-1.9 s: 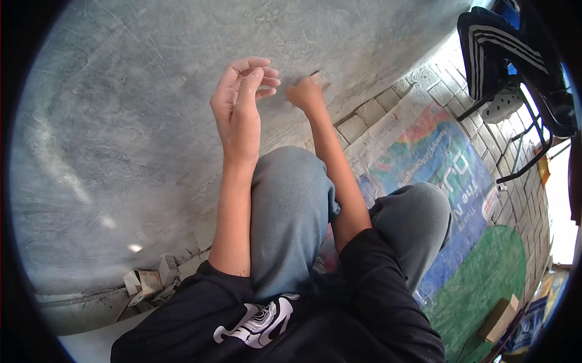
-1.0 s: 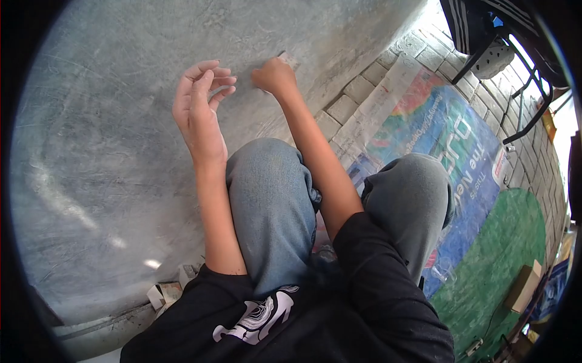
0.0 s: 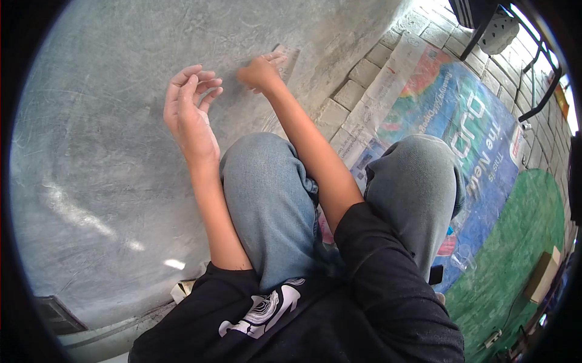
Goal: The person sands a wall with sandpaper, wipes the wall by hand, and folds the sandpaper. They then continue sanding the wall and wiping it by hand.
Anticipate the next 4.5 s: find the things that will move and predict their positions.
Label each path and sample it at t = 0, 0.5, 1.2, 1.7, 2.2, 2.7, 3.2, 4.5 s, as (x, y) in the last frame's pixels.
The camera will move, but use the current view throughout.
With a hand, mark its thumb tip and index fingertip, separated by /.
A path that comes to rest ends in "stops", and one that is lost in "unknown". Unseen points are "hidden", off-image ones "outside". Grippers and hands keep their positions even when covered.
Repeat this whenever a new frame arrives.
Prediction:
brown sandpaper sheet: (284, 60) (277, 58) (280, 57) (280, 53) (288, 61) (270, 62) (269, 60) (240, 5)
left hand: (192, 79)/(200, 67) (193, 79)/(201, 67) (191, 79)/(199, 68) (189, 81)/(198, 69) (190, 81)/(198, 70) (183, 82)/(191, 71) (180, 84)/(189, 73) (194, 50)/(200, 44)
right hand: (241, 73)/(271, 59) (238, 72)/(264, 63) (240, 68)/(274, 59) (246, 63)/(272, 57) (260, 69)/(263, 70) (252, 71)/(256, 74) (253, 72)/(254, 74) outside

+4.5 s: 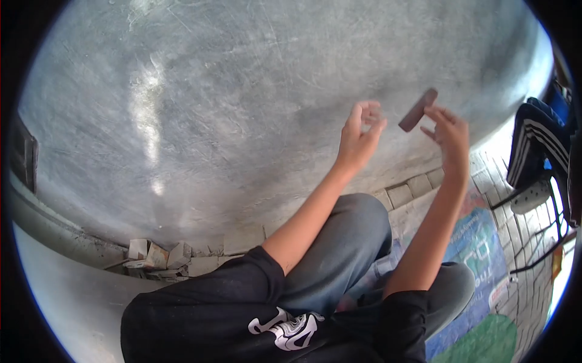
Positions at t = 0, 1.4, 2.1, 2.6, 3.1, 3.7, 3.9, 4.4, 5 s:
brown sandpaper sheet: (418, 110) (436, 134) (410, 121) (397, 117) (404, 119) (410, 131) (410, 127) (407, 125) (413, 125)
left hand: (383, 115)/(382, 110) (442, 146)/(437, 127) (414, 131)/(408, 110) (400, 128)/(394, 108) (406, 130)/(397, 114) (401, 130)/(411, 127) (401, 123)/(411, 121) (392, 133)/(410, 122) (400, 129)/(416, 119)
right hand: (430, 107)/(426, 105) outside outside outside outside outside (326, 359)/(327, 355) (337, 340)/(338, 337) outside

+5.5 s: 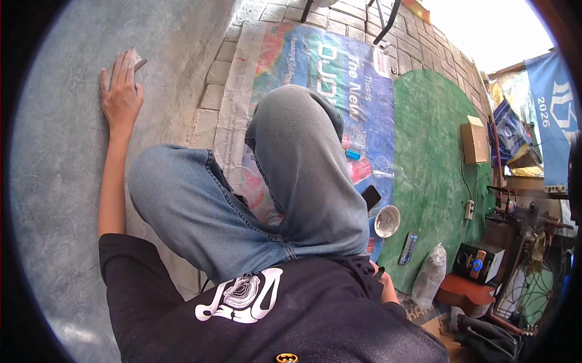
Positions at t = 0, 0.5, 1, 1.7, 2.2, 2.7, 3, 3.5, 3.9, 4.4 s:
brown sandpaper sheet: (135, 61) (132, 57) (116, 85) (112, 86) (119, 18) (93, 61) (103, 22) (94, 49) (111, 31) (109, 45)
dark vape pen: (378, 274) (370, 238) (421, 160) (518, 141) (535, 149) (539, 146) (539, 153) (387, 143) (377, 205) (362, 212)
left hand: (130, 84)/(132, 55) (125, 86)/(127, 52) (128, 109)/(115, 79) (130, 104)/(114, 73) (132, 39)/(123, 10) (108, 81)/(92, 51) (101, 40)/(103, 19) (102, 70)/(94, 49) (118, 59)/(110, 29) (116, 77)/(111, 43)
right hand: (366, 268)/(363, 263) (371, 245)/(367, 250) (426, 161)/(429, 158) (529, 158)/(546, 167) (533, 162)/(553, 166) (536, 160)/(554, 152) (543, 168)/(556, 156) (391, 142)/(394, 135) (382, 198)/(383, 197) (361, 207)/(363, 206)

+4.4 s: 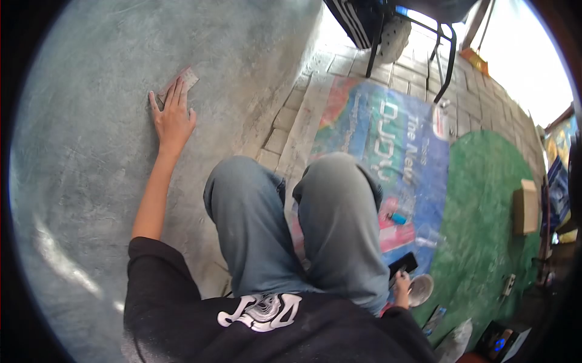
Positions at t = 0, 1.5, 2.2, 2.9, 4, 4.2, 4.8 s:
brown sandpaper sheet: (183, 82) (169, 86) (180, 101) (168, 106) (175, 64) (183, 53) (182, 52)
left hand: (187, 110)/(184, 81) (178, 109)/(171, 81) (193, 126)/(182, 95) (187, 131)/(172, 102) (193, 86)/(180, 61) (201, 75)/(188, 51) (201, 74)/(188, 49)
right hand: (397, 271)/(399, 271) (217, 88)/(224, 92) (223, 63)/(227, 69) (220, 70)/(221, 76) (217, 70)/(225, 72) (224, 65)/(232, 65) (225, 65)/(234, 65)

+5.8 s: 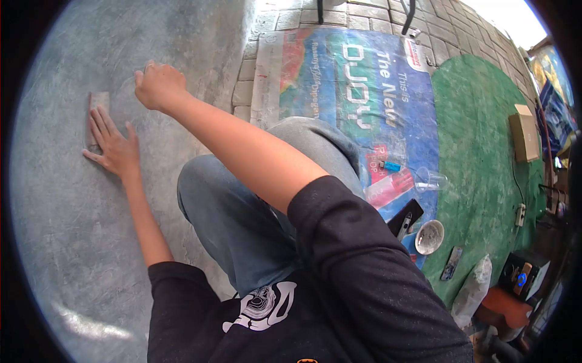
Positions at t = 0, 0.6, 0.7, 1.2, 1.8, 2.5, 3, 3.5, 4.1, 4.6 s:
brown sandpaper sheet: (99, 109) (93, 115) (92, 117) (100, 126) (91, 129) (123, 54) (140, 48) (196, 41) (163, 82) (141, 94)
right hand: (138, 78)/(150, 75) (138, 83)/(150, 82) (138, 83)/(149, 82) (134, 78)/(147, 78) (142, 54)/(153, 55) (199, 16)/(204, 6) (191, 41)/(194, 32) (210, 59)/(213, 8) (186, 118)/(163, 43) (166, 122)/(134, 56)

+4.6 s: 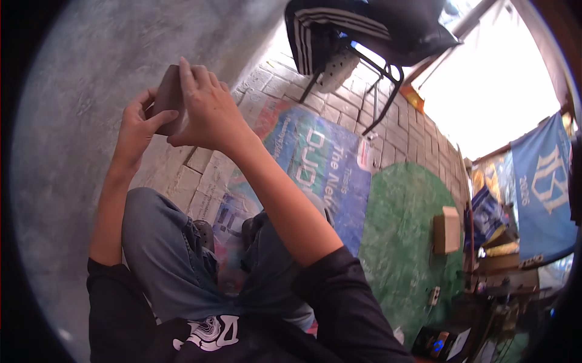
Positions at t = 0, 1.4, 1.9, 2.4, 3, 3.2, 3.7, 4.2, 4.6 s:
left hand: (173, 110)/(171, 93) (168, 124)/(171, 97) (165, 119)/(166, 91) (164, 109)/(166, 91) (157, 95)/(165, 90) (153, 93)/(162, 86) (159, 98)/(157, 87) (143, 93)/(150, 84) (148, 99)/(150, 84)
right hand: (177, 140)/(188, 62) (173, 140)/(187, 68) (170, 144)/(188, 65) (165, 127)/(185, 68) (175, 125)/(200, 62) (177, 132)/(203, 66) (175, 138)/(194, 69) (167, 132)/(180, 51) (171, 129)/(173, 53)

